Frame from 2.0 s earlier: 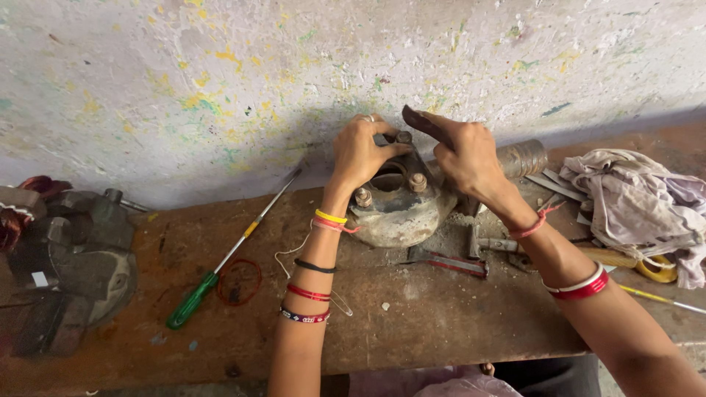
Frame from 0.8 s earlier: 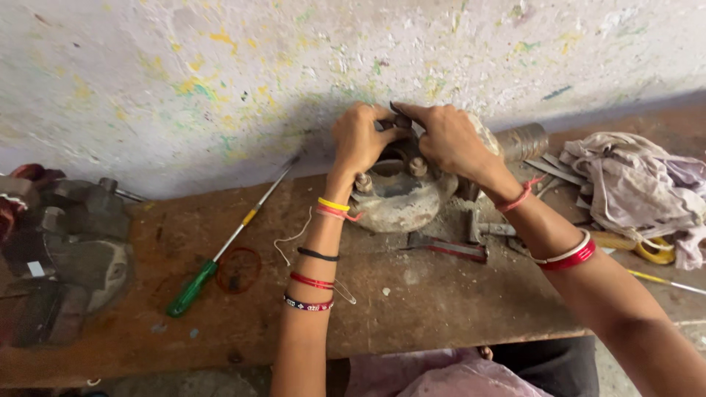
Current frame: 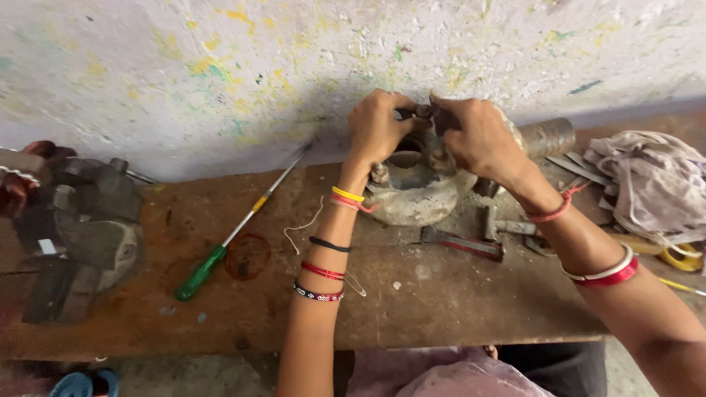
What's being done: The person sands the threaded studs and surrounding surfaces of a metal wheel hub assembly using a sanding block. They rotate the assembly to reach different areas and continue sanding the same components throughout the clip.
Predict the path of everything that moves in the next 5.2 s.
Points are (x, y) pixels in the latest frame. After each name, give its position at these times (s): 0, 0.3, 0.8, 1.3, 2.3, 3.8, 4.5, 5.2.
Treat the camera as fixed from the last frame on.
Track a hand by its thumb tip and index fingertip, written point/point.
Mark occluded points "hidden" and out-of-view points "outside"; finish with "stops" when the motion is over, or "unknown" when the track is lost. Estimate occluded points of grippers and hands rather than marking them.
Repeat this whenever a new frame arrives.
dark brown sandpaper piece: (442, 116) (438, 105) (432, 104) (439, 112) (430, 98) (469, 87) (463, 84) (422, 102)
right hand: (458, 137)/(441, 108) (448, 129)/(428, 96) (453, 127)/(425, 89) (451, 126)/(427, 88) (445, 123)/(424, 100) (477, 118)/(472, 80) (477, 117)/(463, 60) (452, 122)/(414, 106)

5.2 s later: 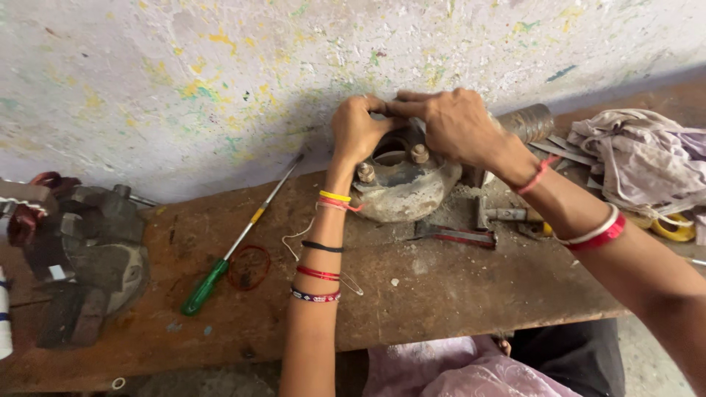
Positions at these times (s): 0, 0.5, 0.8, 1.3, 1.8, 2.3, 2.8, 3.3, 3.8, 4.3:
dark brown sandpaper piece: (406, 106) (417, 114) (414, 107) (425, 95) (420, 95) (420, 96) (418, 100) (414, 110) (421, 115) (421, 119)
left hand: (403, 121)/(391, 112) (402, 119)/(375, 66) (406, 123)/(375, 70) (412, 125)/(389, 95) (412, 126)/(399, 105) (412, 126)/(395, 114) stops
right hand: (436, 122)/(398, 110) (440, 127)/(396, 108) (449, 126)/(404, 108) (438, 114)/(417, 76) (441, 115)/(418, 82) (440, 116)/(417, 82) (439, 119)/(415, 88) (444, 133)/(413, 109) (429, 123)/(412, 105) (436, 130)/(420, 121)

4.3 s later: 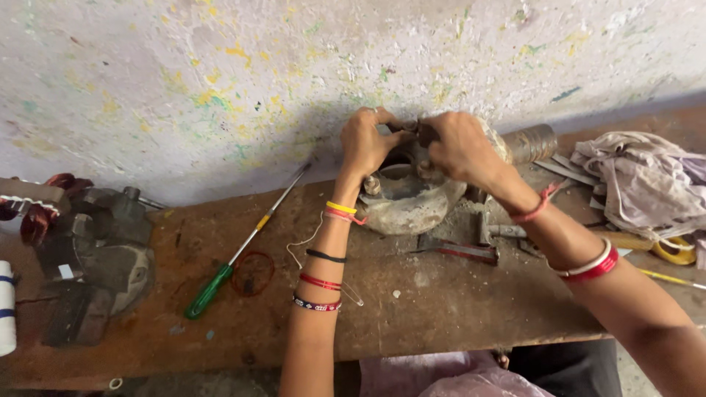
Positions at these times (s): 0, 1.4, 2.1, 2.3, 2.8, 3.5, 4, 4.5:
dark brown sandpaper piece: (427, 133) (429, 130) (419, 124) (433, 134) (419, 121) (430, 125) (419, 120) (426, 122)
right hand: (442, 144)/(426, 135) (436, 143)/(420, 122) (436, 139)/(416, 117) (445, 145)/(424, 125) (438, 139)/(420, 121) (441, 138)/(422, 128) (440, 136)/(424, 127) (439, 132)/(420, 122)

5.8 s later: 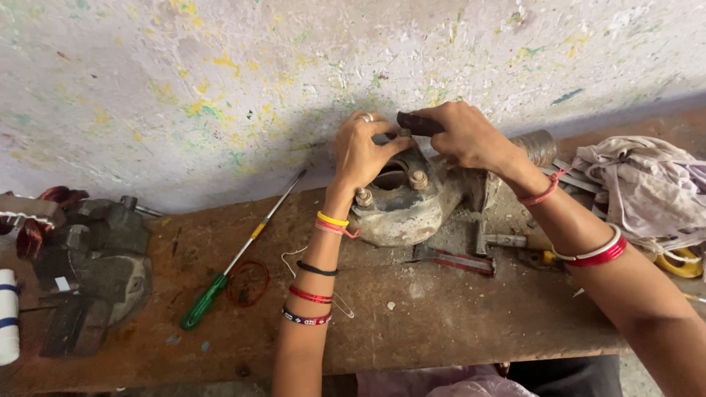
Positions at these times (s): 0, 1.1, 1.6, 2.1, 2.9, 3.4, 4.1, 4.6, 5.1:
dark brown sandpaper piece: (418, 124) (410, 134) (407, 130) (407, 134) (409, 132) (411, 135) (403, 130) (418, 132) (420, 132)
right hand: (439, 137)/(409, 114) (432, 147)/(395, 124) (429, 147)/(401, 121) (428, 146)/(399, 116) (427, 144)/(405, 124) (439, 147)/(406, 130) (440, 145)/(399, 122) (437, 142)/(413, 129) (436, 149)/(421, 133)

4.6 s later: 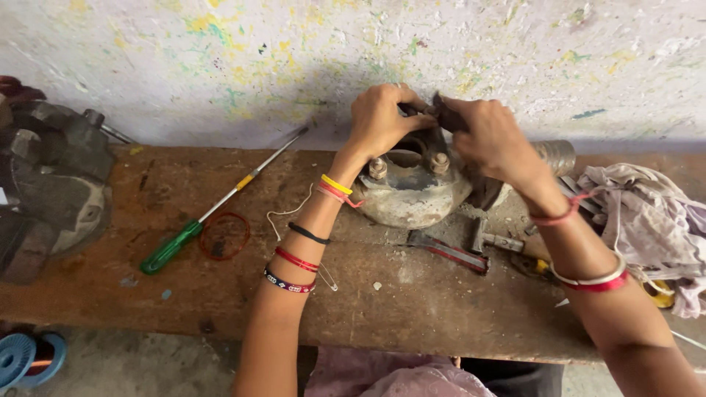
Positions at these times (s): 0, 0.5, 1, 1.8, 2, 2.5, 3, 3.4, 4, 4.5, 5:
dark brown sandpaper piece: (448, 115) (452, 115) (455, 114) (460, 123) (447, 114) (454, 121) (454, 116) (454, 116) (470, 97) (446, 73) (449, 98)
rusty threaded bolt: (426, 110) (428, 111) (428, 111) (435, 114) (433, 112) (432, 114) (430, 114) (431, 114) (434, 125) (434, 125) hidden
left hand: (433, 122)/(422, 107) (433, 122)/(420, 109) (435, 122)/(425, 110) (435, 124)/(424, 111) (436, 122)/(426, 110) (435, 123)/(426, 110) (432, 123)/(425, 110) (433, 122)/(425, 109) (442, 112)/(432, 67) (429, 84)/(424, 80) (446, 106)/(431, 63)
right hand: (466, 130)/(443, 110) (465, 137)/(451, 116) (466, 129)/(442, 103) (464, 137)/(447, 118) (461, 135)/(448, 117) (460, 137)/(452, 123) (458, 137)/(445, 112) (458, 135)/(444, 114) (475, 119)/(476, 95) (460, 94)/(499, 26) (435, 122)/(451, 108)

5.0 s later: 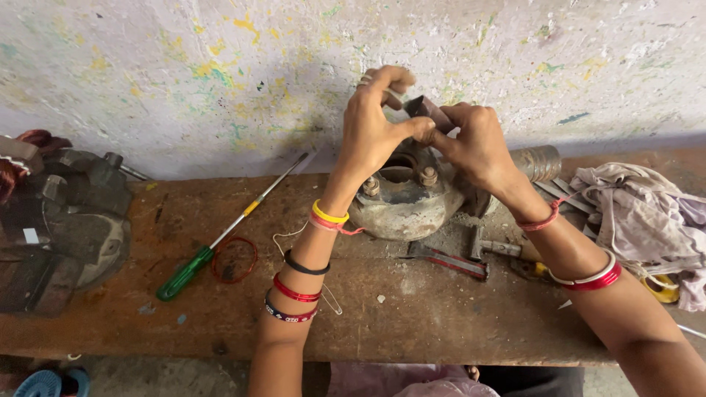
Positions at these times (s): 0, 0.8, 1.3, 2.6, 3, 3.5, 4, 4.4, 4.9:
dark brown sandpaper piece: (430, 115) (455, 103) (432, 132) stops
left hand: (425, 122)/(408, 86) (426, 128)/(418, 104) (418, 140)/(411, 127) (421, 142)/(411, 129) (426, 147)/(415, 124) (420, 139)/(411, 125) (419, 139)/(412, 127) (422, 138)/(405, 130) (421, 138)/(406, 130)
right hand: (419, 138)/(433, 124) (449, 106)/(450, 94) (435, 136)/(429, 127) (435, 141)/(433, 138) (434, 143)/(431, 141) (437, 140)/(428, 131) (439, 142)/(433, 139) stops

